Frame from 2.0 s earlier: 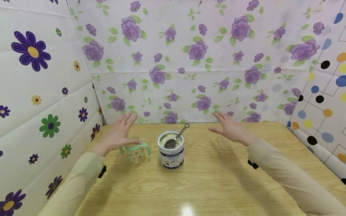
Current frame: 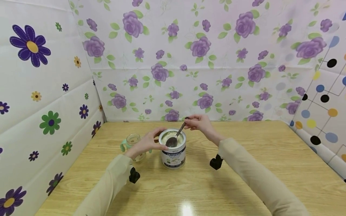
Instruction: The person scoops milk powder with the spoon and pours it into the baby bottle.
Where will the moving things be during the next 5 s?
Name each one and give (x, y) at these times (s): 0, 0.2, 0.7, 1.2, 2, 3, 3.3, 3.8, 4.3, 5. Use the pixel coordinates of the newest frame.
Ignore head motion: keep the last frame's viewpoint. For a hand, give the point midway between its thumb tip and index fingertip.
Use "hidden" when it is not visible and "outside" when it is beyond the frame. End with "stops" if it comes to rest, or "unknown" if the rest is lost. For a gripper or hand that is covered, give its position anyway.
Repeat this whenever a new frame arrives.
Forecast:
metal measuring spoon: (178, 133) (178, 130) (180, 125) (177, 127) (176, 130) (176, 134) (178, 133) (180, 130) stops
right hand: (183, 119) (183, 116) (182, 113) (177, 117) (174, 120) (176, 125) (180, 121) (185, 117) stops

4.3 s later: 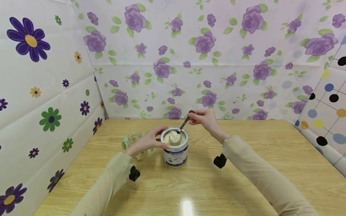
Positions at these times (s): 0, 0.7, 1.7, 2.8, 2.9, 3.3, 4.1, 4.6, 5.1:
metal measuring spoon: (182, 127) (183, 127) (183, 125) (179, 119) (178, 119) (168, 117) (154, 120) (146, 123) (141, 126)
left hand: (167, 135) (168, 135) (164, 131) (138, 127) (136, 129) (133, 132) (136, 138) stops
right hand: (186, 114) (187, 114) (189, 111) (187, 106) (185, 105) (178, 104) (163, 107) (156, 110) (149, 112)

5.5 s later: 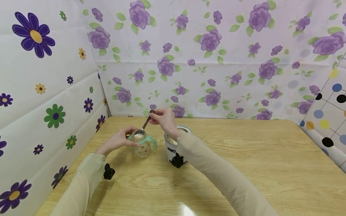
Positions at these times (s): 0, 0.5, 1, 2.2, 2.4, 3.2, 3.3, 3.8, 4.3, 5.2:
metal measuring spoon: (144, 126) (143, 128) (144, 129) (143, 129) (143, 128) (147, 120) (148, 119) (161, 113) (174, 112) (185, 122)
left hand: (140, 137) (140, 137) (140, 137) (140, 137) (140, 137) (139, 137) (139, 137) (139, 135) (142, 125) (168, 131)
right hand: (148, 114) (147, 117) (146, 120) (146, 119) (147, 118) (156, 108) (157, 107) (171, 102) (183, 101) (193, 113)

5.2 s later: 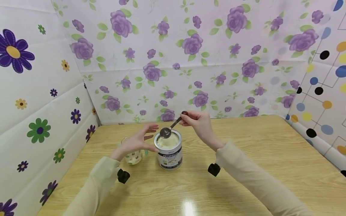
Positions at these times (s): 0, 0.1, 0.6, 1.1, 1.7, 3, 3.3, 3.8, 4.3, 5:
metal measuring spoon: (172, 126) (172, 127) (173, 129) (173, 129) (170, 128) (165, 138) (167, 138) (173, 135) (175, 133) (175, 130)
right hand: (179, 116) (179, 116) (178, 119) (176, 119) (170, 119) (167, 127) (169, 126) (177, 122) (179, 119) (180, 117)

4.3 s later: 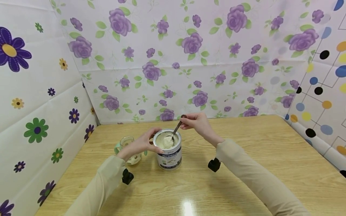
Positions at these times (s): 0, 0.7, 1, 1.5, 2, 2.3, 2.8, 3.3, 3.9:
metal measuring spoon: (174, 133) (175, 130) (175, 129) (175, 129) (175, 127) (175, 127) (175, 125) (173, 123) (166, 122)
left hand: (161, 139) (161, 139) (162, 139) (160, 137) (154, 133) (147, 131) (137, 130) (127, 132) (123, 136)
right hand: (179, 119) (180, 117) (180, 116) (180, 115) (180, 114) (181, 113) (182, 112) (181, 110) (175, 108)

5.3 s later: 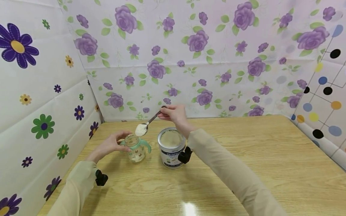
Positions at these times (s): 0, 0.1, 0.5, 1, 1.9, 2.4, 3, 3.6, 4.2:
metal measuring spoon: (150, 122) (148, 122) (144, 124) (141, 125) (137, 130) (136, 134) (136, 134) stops
right hand: (159, 109) (158, 110) (154, 110) (150, 112) (140, 118) (137, 123) (138, 124) (139, 123) (140, 118)

